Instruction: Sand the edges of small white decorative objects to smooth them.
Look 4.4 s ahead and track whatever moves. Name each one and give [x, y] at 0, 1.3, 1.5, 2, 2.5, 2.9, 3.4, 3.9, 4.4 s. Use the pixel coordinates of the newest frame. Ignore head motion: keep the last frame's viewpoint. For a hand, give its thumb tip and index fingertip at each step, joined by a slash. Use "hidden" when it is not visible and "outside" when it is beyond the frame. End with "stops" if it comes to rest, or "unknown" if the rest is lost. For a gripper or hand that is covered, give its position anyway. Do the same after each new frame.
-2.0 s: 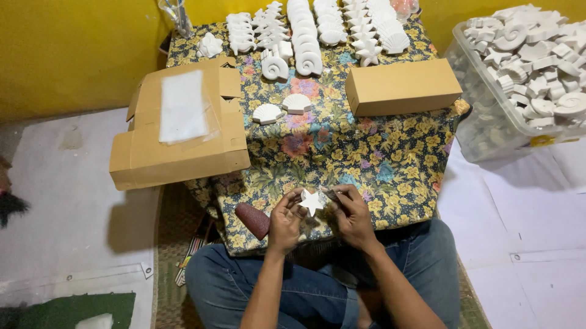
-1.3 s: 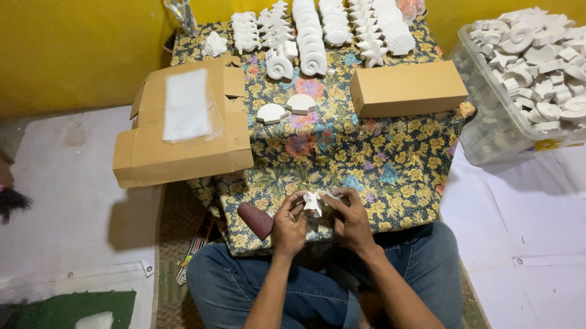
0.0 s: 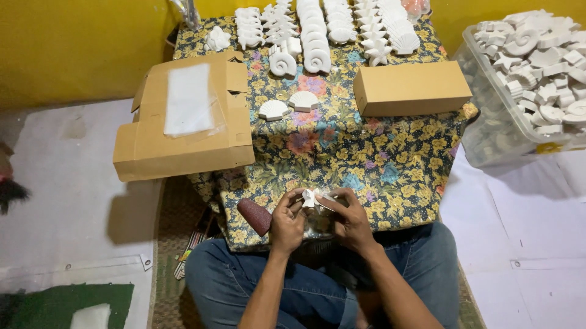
small dusty sandpaper piece: [327, 196] [328, 197] [327, 196] [331, 196] [327, 198] [338, 191] [342, 193] [347, 193] [339, 198]
left hand: [311, 206]/[304, 189] [313, 208]/[306, 189] [313, 208]/[305, 189] [313, 208]/[306, 190] [311, 207]/[305, 189] [309, 207]/[302, 190] [315, 211]/[312, 193] stops
right hand: [333, 208]/[317, 198] [341, 207]/[319, 198] [334, 205]/[316, 197] [339, 203]/[320, 193] [337, 208]/[318, 200] [344, 200]/[331, 190] [345, 198]/[340, 185] [347, 202]/[339, 188] [341, 204]/[334, 193]

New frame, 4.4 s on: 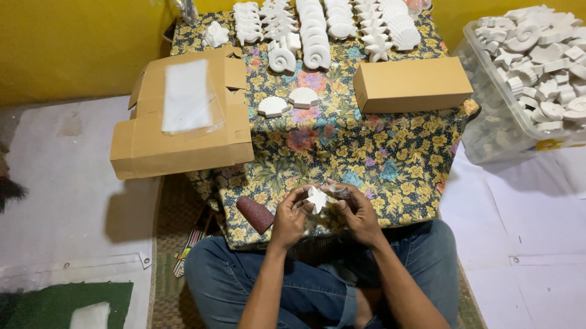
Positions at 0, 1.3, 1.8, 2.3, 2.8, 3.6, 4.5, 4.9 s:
white plaster star: [317, 199] [311, 192] stops
small dusty sandpaper piece: [338, 193] [330, 196] [329, 196] [325, 195] [326, 195] [327, 193] [327, 195] [324, 197]
left hand: [315, 203]/[312, 189] [316, 204]/[303, 188] [315, 202]/[302, 188] [315, 202]/[301, 189] stops
right hand: [340, 199]/[333, 188] [328, 205]/[322, 197] [330, 203]/[318, 197] [330, 203]/[318, 198] [331, 202]/[319, 196] [330, 200]/[320, 196] [332, 196]/[327, 193] [323, 203]/[318, 200]

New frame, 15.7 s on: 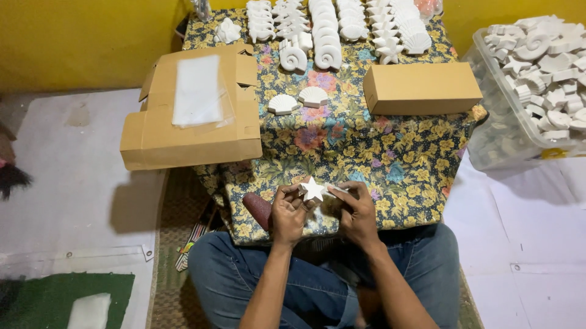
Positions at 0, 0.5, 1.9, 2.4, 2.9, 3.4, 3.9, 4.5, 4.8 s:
right hand: [346, 197]/[330, 187] [335, 200]/[325, 191] [339, 199]/[323, 188] [340, 201]/[324, 192] [347, 195]/[336, 182] [336, 200]/[321, 190] [342, 198]/[324, 188] [340, 200]/[318, 191] [338, 198]/[319, 188]

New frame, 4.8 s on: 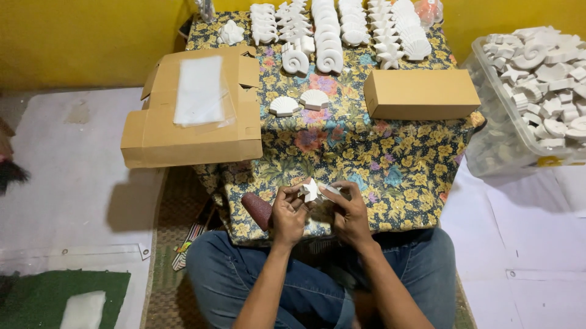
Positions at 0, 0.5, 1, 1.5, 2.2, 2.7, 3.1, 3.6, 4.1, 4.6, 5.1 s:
small dusty sandpaper piece: [331, 189] [333, 192] [330, 188] [333, 191] [334, 191] [344, 186] [334, 193] [331, 189] [330, 196] [329, 192] [332, 190]
right hand: [338, 198]/[320, 188] [343, 201]/[323, 192] [337, 200]/[320, 190] [342, 200]/[325, 191] [342, 200]/[325, 188] [350, 197]/[340, 183] [335, 201]/[328, 191] [338, 198]/[323, 188] [332, 208]/[320, 199] [335, 202]/[318, 194] [339, 199]/[323, 191]

